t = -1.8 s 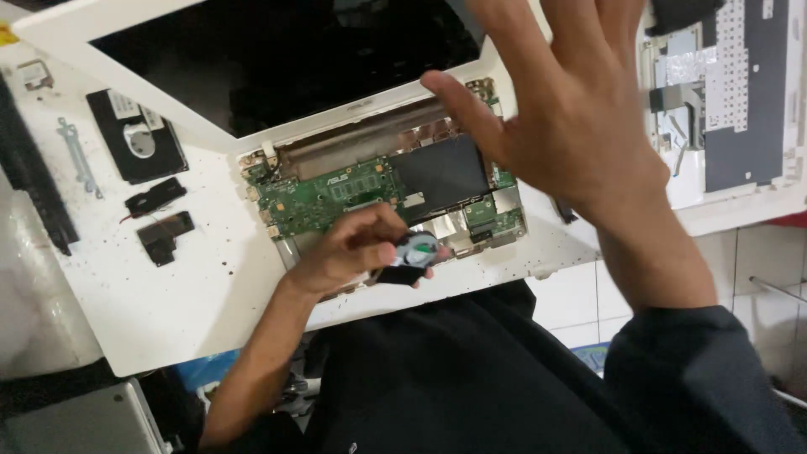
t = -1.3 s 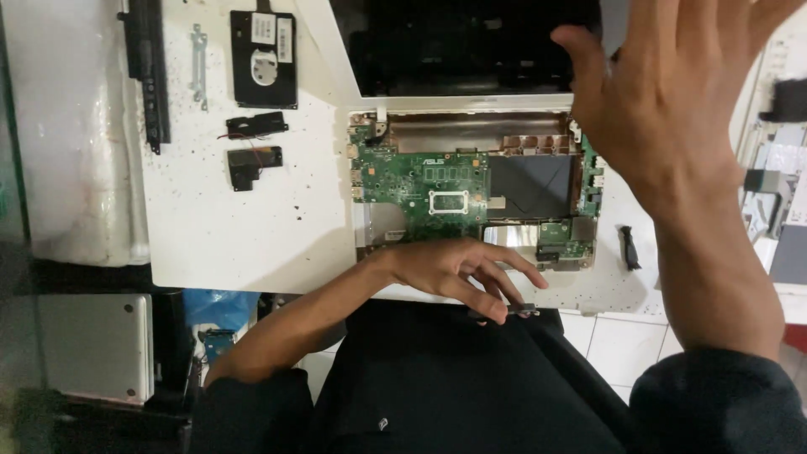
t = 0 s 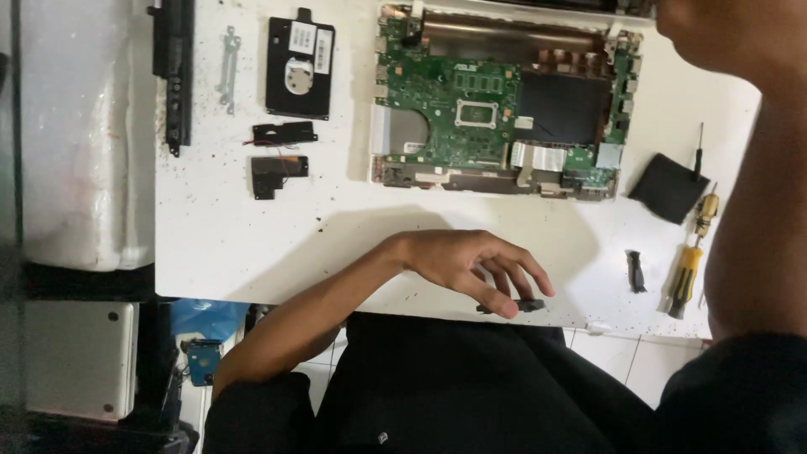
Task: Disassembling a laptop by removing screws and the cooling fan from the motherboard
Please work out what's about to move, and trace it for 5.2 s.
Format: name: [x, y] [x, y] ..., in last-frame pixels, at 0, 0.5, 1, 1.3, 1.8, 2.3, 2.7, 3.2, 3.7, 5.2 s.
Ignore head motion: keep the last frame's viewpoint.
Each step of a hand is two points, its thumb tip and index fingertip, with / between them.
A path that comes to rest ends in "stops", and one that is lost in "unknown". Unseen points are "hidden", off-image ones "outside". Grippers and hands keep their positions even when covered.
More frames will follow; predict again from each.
laptop cooling fan: [514, 305] [519, 296] [546, 250] [578, 223] [615, 221] [614, 230] [595, 235] [588, 237] [590, 225] [588, 228]
black square foam pad: [668, 188] [668, 188] [668, 188] [668, 188] [653, 210] [617, 238] [614, 237] [615, 248] [612, 229] [600, 239]
left hand: [516, 314]/[552, 289] [515, 302]/[547, 279] [536, 259]/[563, 223] [567, 219]/[586, 194] [604, 216]/[622, 188] [599, 235]/[625, 191] [586, 236]/[612, 190] [576, 237]/[609, 197] [577, 231]/[613, 185] [572, 232]/[606, 183]

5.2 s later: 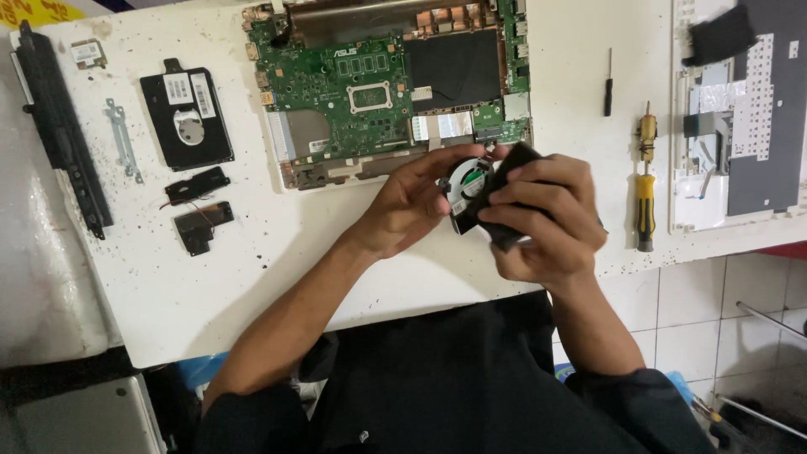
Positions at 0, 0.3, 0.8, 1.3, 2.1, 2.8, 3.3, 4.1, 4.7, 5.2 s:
laptop cooling fan: [469, 193] [462, 192] [468, 192] [455, 186] [462, 191] [458, 191] [454, 182] [448, 183] [461, 196] [443, 183]
black square foam pad: [511, 193] [505, 191] [533, 187] [540, 149] [513, 158] [495, 173] [508, 172] [471, 187] [486, 225] [485, 204]
left hand: [449, 203]/[478, 141] [448, 203]/[477, 138] [447, 203]/[480, 134] [433, 202]/[471, 131] [447, 194]/[476, 138] [441, 194]/[474, 140] [435, 196]/[465, 134] [427, 197]/[445, 143] [442, 204]/[456, 150] [424, 202]/[443, 144]
right hand: [489, 208]/[471, 209] [483, 219]/[469, 211] [502, 206]/[489, 203] [513, 160]/[497, 170] [500, 177]/[470, 174] [483, 206]/[462, 199] [480, 213]/[471, 201] [473, 211]/[451, 203] [458, 247]/[462, 219] [481, 219]/[462, 221]

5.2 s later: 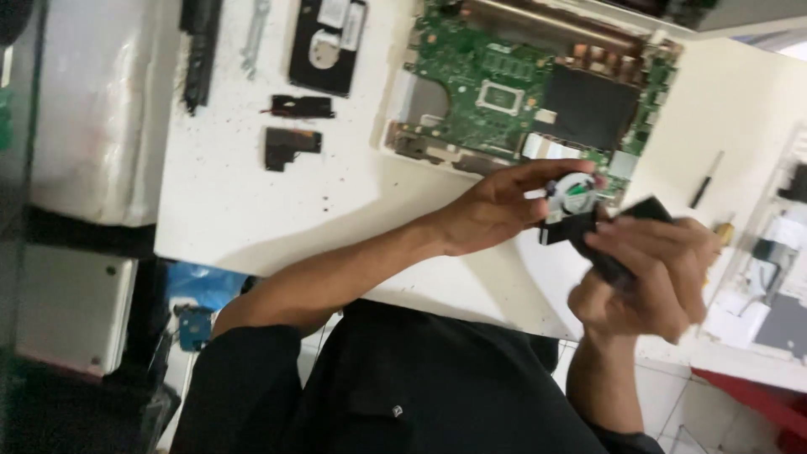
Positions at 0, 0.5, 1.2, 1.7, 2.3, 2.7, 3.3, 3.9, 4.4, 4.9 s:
laptop cooling fan: [571, 206] [573, 206] [557, 198] [568, 167] [558, 172] [557, 170] [555, 185] [561, 176] [529, 187] [525, 199]
black square foam pad: [623, 240] [626, 245] [673, 169] [670, 178] [664, 174] [647, 168] [639, 175] [678, 178] [589, 207] [595, 213]
left hand: [546, 215]/[585, 171] [551, 208]/[595, 165] [542, 203]/[576, 160] [541, 175]/[587, 118] [530, 176]/[570, 125] [534, 175]/[574, 128] [537, 180]/[578, 135] [538, 180]/[583, 133] [512, 189]/[550, 148] [507, 201]/[548, 160]
right hand: [611, 251]/[587, 246] [597, 255]/[581, 245] [624, 203]/[615, 175] [657, 178]/[646, 167] [642, 174]/[622, 170] [624, 180]/[611, 169] [635, 188]/[629, 172] [644, 205]/[622, 194] [573, 232]/[555, 207] [576, 227]/[555, 206]

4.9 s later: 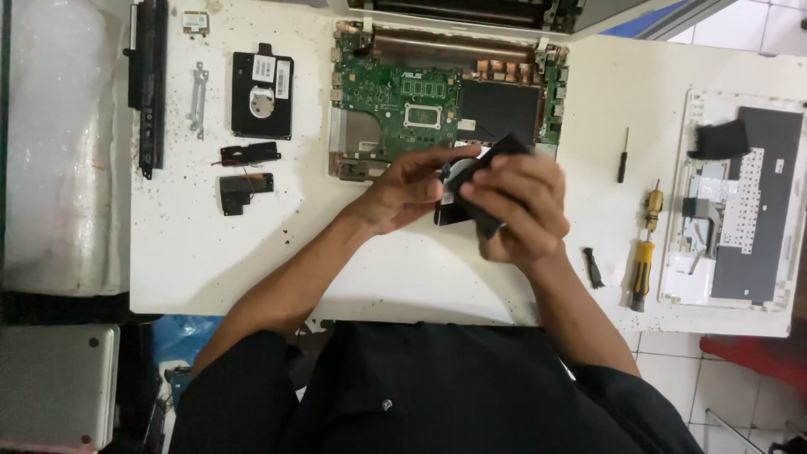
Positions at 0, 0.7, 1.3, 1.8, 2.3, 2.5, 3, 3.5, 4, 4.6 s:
laptop cooling fan: [455, 189] [464, 177] [462, 182] [472, 149] [456, 157] [463, 160] [455, 174] [435, 177] [439, 191] [434, 196]
black square foam pad: [493, 182] [533, 157] [502, 172] [550, 149] [516, 158] [535, 148] [511, 171] [500, 162] [508, 170] [483, 186]
left hand: [438, 192]/[469, 152] [448, 181]/[466, 142] [462, 181]/[468, 134] [472, 166]/[461, 145] [475, 173]/[458, 165] [474, 176]/[454, 173] [480, 177]/[451, 185] [468, 169]/[449, 183] [474, 181]/[467, 171] [463, 174]/[455, 160]
right hand: [480, 197]/[462, 183] [522, 179]/[506, 161] [479, 180]/[479, 164] [527, 155]/[528, 147] [492, 168]/[483, 161] [503, 159]/[499, 151] [483, 169]/[482, 168] [469, 193]/[462, 180] [470, 180]/[471, 183] [458, 175]/[457, 178]

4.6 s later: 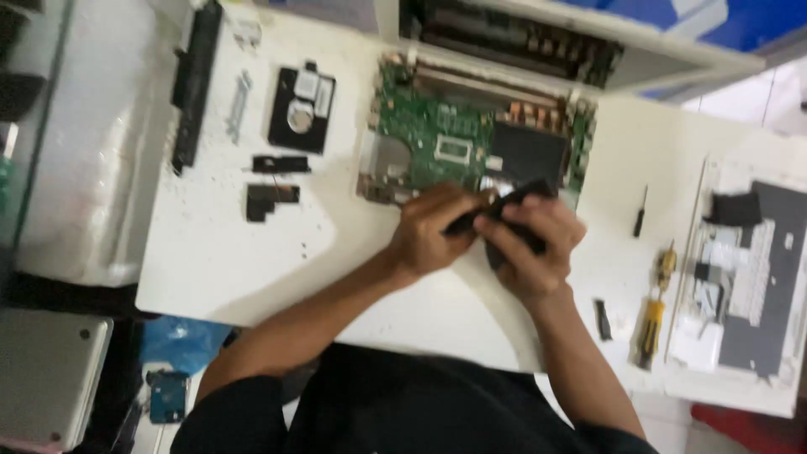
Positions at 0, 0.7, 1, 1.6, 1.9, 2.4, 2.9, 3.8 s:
laptop cooling fan: [464, 221] [455, 188] [449, 187] [459, 178] [466, 176] [468, 184] [473, 185] [479, 192]
black square foam pad: [517, 217] [515, 165] [504, 170] [506, 176] [505, 175] [501, 184] [522, 174] [514, 186]
left hand: [496, 202]/[491, 188] [483, 180]/[478, 176] [473, 175]/[473, 165] [478, 172]/[478, 161] [470, 169]/[476, 162] [475, 184]/[478, 171] [479, 191]/[478, 172] [481, 198]/[479, 183]
right hand: [493, 203]/[490, 206] [497, 177]/[488, 171] [489, 177]/[483, 171] [494, 189]/[490, 166] [486, 182]/[485, 169] [493, 185]/[484, 184] [501, 175]/[495, 174] [487, 185]/[497, 180]

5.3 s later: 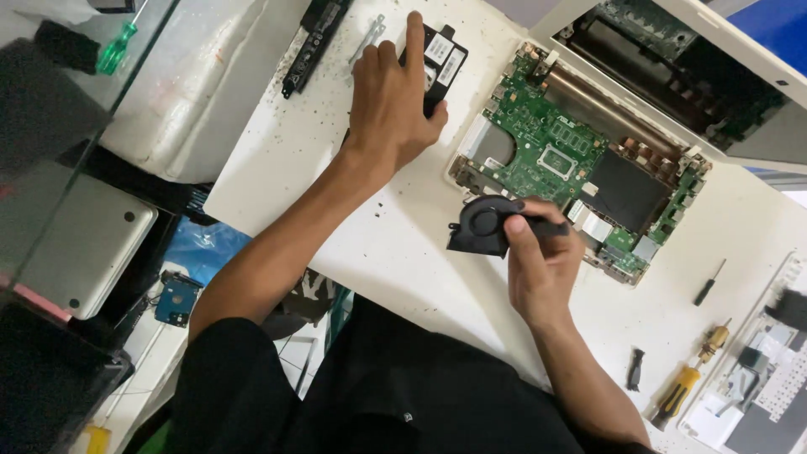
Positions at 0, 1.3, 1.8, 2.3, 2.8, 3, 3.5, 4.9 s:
laptop cooling fan: [483, 226] [444, 222] [444, 220] [452, 221] [449, 221] [450, 220] [448, 221] [519, 202]
black square foam pad: [545, 228] [495, 225] [494, 223] [501, 225] [500, 225] [501, 225] [498, 222] [573, 223]
black hard drive with white labels: [431, 69] [441, 23] stops
narrow black speaker module: hidden [386, 119] [411, 105] [419, 78] stops
L-shaped black speaker module: hidden [360, 145] [399, 123] [412, 101] [395, 98] stops
left hand: [441, 102]/[411, 17] [348, 166]/[363, 115] [384, 143]/[393, 107] [361, 118]/[387, 75] [358, 220]/[364, 206] [356, 219]/[359, 220] [348, 182]/[356, 194] [510, 218]/[520, 190]
right hand: [517, 221]/[518, 211] [470, 218]/[472, 213] [470, 217]/[473, 212] [478, 217]/[489, 210] [476, 213]/[483, 209] [478, 215]/[484, 211] [474, 211]/[480, 208] [541, 215]/[568, 194]

